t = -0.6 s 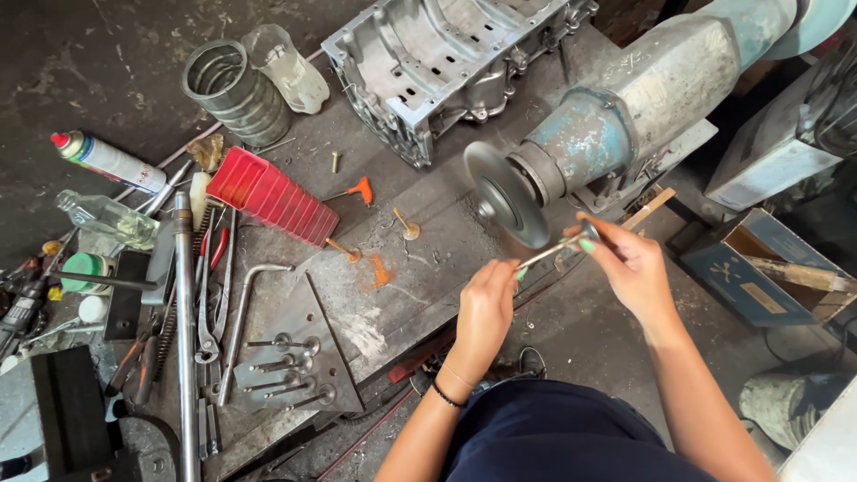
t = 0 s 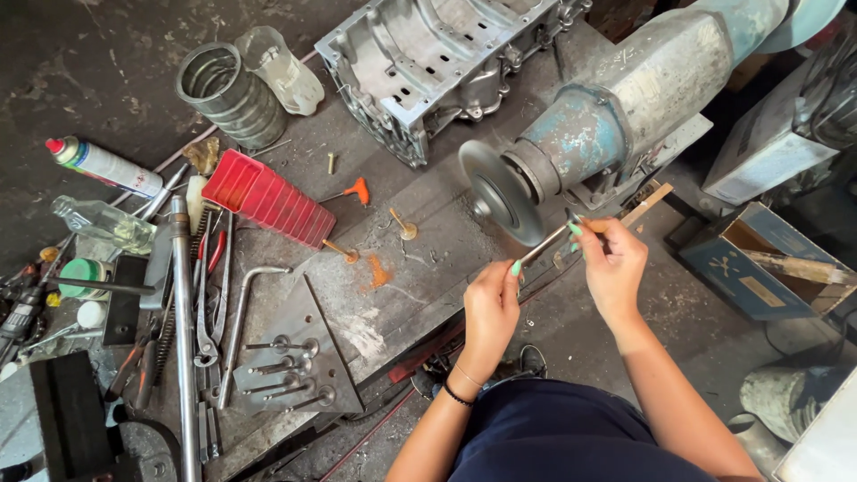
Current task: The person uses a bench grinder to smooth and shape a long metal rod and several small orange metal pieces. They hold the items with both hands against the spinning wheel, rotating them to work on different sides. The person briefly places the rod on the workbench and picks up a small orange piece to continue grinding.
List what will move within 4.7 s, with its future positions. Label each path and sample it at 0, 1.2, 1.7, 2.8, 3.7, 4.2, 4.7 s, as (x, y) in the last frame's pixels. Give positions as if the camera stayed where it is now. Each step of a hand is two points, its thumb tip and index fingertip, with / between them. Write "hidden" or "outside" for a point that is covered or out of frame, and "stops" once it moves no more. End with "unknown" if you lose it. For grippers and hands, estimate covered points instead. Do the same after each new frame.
long-stemmed steel engine valve: (548, 242) (535, 250) (529, 258) (527, 261) (573, 279) (531, 261) (525, 259)
left hand: (513, 268)/(520, 269) (498, 273)/(507, 294) (494, 283)/(503, 303) (493, 287)/(502, 293) (525, 297)/(530, 286) (496, 287)/(505, 301) (488, 281)/(496, 299)
right hand: (576, 222)/(577, 229) (569, 240)/(565, 241) (564, 248)/(560, 249) (558, 249)/(559, 256) (596, 281)/(609, 251) (564, 252)/(566, 253) (558, 248)/(558, 251)

